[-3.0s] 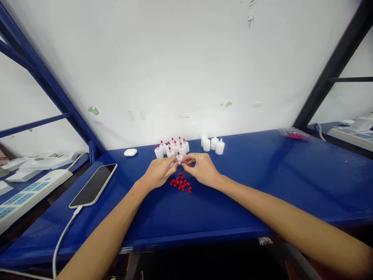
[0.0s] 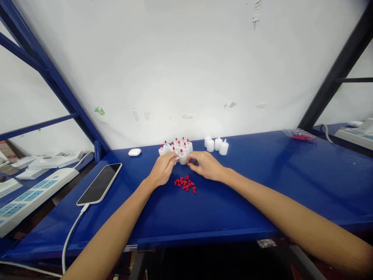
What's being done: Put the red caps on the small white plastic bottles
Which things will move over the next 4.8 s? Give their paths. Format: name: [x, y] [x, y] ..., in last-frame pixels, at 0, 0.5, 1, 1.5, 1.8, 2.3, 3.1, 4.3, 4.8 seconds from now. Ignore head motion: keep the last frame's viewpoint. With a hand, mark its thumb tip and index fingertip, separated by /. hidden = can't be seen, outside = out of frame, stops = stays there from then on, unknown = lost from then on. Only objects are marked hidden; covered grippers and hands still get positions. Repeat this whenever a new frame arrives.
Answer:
small white plastic bottle: hidden hidden [169, 159] [177, 160] [183, 165] [179, 162] hidden hidden hidden
small red cap: hidden [185, 164] [182, 160] [180, 157] [183, 161] [179, 157] hidden hidden hidden
left hand: [175, 159]/[180, 163] [178, 165]/[182, 166] [175, 158]/[176, 157] [180, 158]/[182, 155] [179, 159]/[178, 169] [178, 163]/[179, 169] [182, 160]/[188, 156] [168, 152]/[171, 154] [176, 155]/[178, 152]
right hand: [190, 165]/[186, 165] [188, 167]/[187, 164] [191, 165]/[185, 162] [188, 168]/[176, 164] [192, 170]/[181, 168] [193, 177]/[186, 179] [182, 166]/[181, 165] [186, 167]/[176, 157] [187, 168]/[175, 157]

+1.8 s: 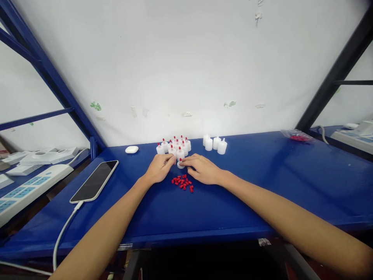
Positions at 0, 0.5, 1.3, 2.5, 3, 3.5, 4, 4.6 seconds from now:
left hand: [176, 157]/[175, 167] [175, 161]/[177, 167] [180, 158]/[185, 155] [165, 149]/[168, 152] [173, 153]/[176, 150] [173, 152]/[174, 150] [171, 154]/[180, 152] [174, 163]/[182, 151]
right hand: [189, 168]/[178, 166] [190, 176]/[183, 177] [179, 164]/[178, 163] [183, 166]/[173, 155] [184, 166]/[172, 155] [191, 174]/[181, 175] [184, 163]/[180, 163] [184, 162]/[176, 157]

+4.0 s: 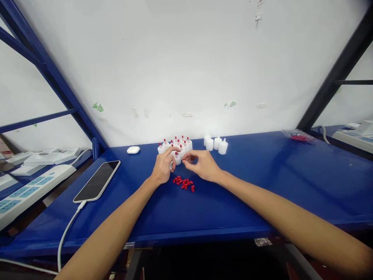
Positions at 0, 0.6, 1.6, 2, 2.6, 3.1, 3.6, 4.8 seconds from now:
small white plastic bottle: hidden hidden hidden hidden [206, 155] [172, 173] [169, 170] [171, 156]
small white plastic bottle: hidden hidden hidden hidden [208, 144] [184, 160] [148, 157] hidden
left hand: [173, 155]/[181, 152] [175, 163]/[183, 152] [158, 146]/[164, 150] [164, 148]/[168, 155] [169, 152]/[173, 159] [166, 151]/[173, 152] [144, 149]/[143, 144] [166, 150]/[172, 145]
right hand: [185, 163]/[182, 163] [185, 163]/[177, 158] [184, 164]/[175, 152] [193, 154]/[184, 147] [206, 160]/[204, 151] [184, 167]/[182, 156] [172, 174]/[162, 167] [172, 165]/[166, 153]

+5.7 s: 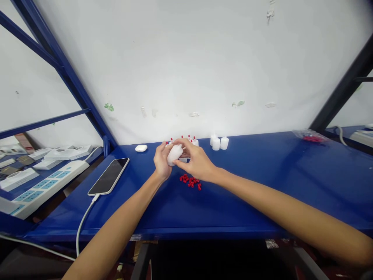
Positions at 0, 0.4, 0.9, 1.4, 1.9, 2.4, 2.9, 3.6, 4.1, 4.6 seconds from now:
small white plastic bottle: [175, 154] [178, 155] [175, 155] [178, 156] [178, 160] [173, 158] [177, 158] [183, 157] stops
left hand: [167, 141]/[181, 146] [178, 147]/[183, 157] [174, 147]/[180, 150] [177, 151]/[183, 153] [186, 157]/[185, 164] [180, 154]/[178, 164] [174, 150]/[174, 162] [171, 149]/[176, 152] [176, 151]/[176, 160] [175, 154]/[175, 162]
right hand: [176, 162]/[172, 146] [177, 163]/[172, 139] [189, 175]/[183, 175] [187, 167]/[185, 169] [187, 160]/[183, 160] [189, 164]/[187, 157] [185, 171]/[173, 161] [194, 160]/[184, 150] [198, 167]/[193, 166] [195, 177]/[192, 178]

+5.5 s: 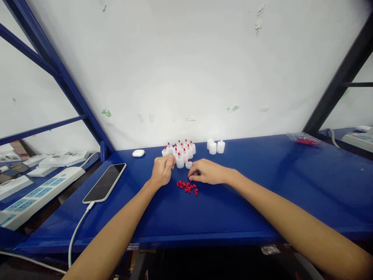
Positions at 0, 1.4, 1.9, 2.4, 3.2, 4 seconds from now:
small red cap: hidden hidden [184, 184] [183, 169] hidden hidden
left hand: [172, 156]/[173, 168] [175, 161]/[178, 159] [178, 158]/[179, 163] [182, 167]/[188, 163] [176, 158]/[179, 154] [167, 156]/[169, 160]
right hand: [191, 180]/[189, 180] [185, 172]/[181, 174] [186, 187]/[189, 189] [184, 172]/[182, 173] [184, 174]/[170, 170] [193, 164]/[188, 164]

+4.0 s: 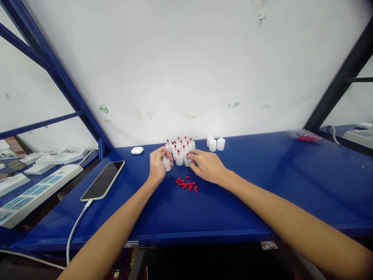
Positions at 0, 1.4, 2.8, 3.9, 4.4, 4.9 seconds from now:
small white plastic bottle: [167, 163] [176, 164] [187, 161] [186, 158] [186, 158] hidden
small red cap: hidden [181, 159] [187, 155] [186, 151] [186, 151] hidden
small red cap: hidden hidden hidden [182, 182] [184, 167] hidden
left hand: [165, 153]/[168, 158] [177, 156]/[178, 171] [172, 150]/[176, 151] [177, 156]/[182, 157] [175, 156]/[184, 158] [180, 160]/[185, 152]
right hand: [192, 162]/[187, 161] [182, 163]/[181, 160] [192, 159]/[182, 151] [186, 180]/[180, 184] [186, 170]/[183, 171] [181, 168]/[176, 165]

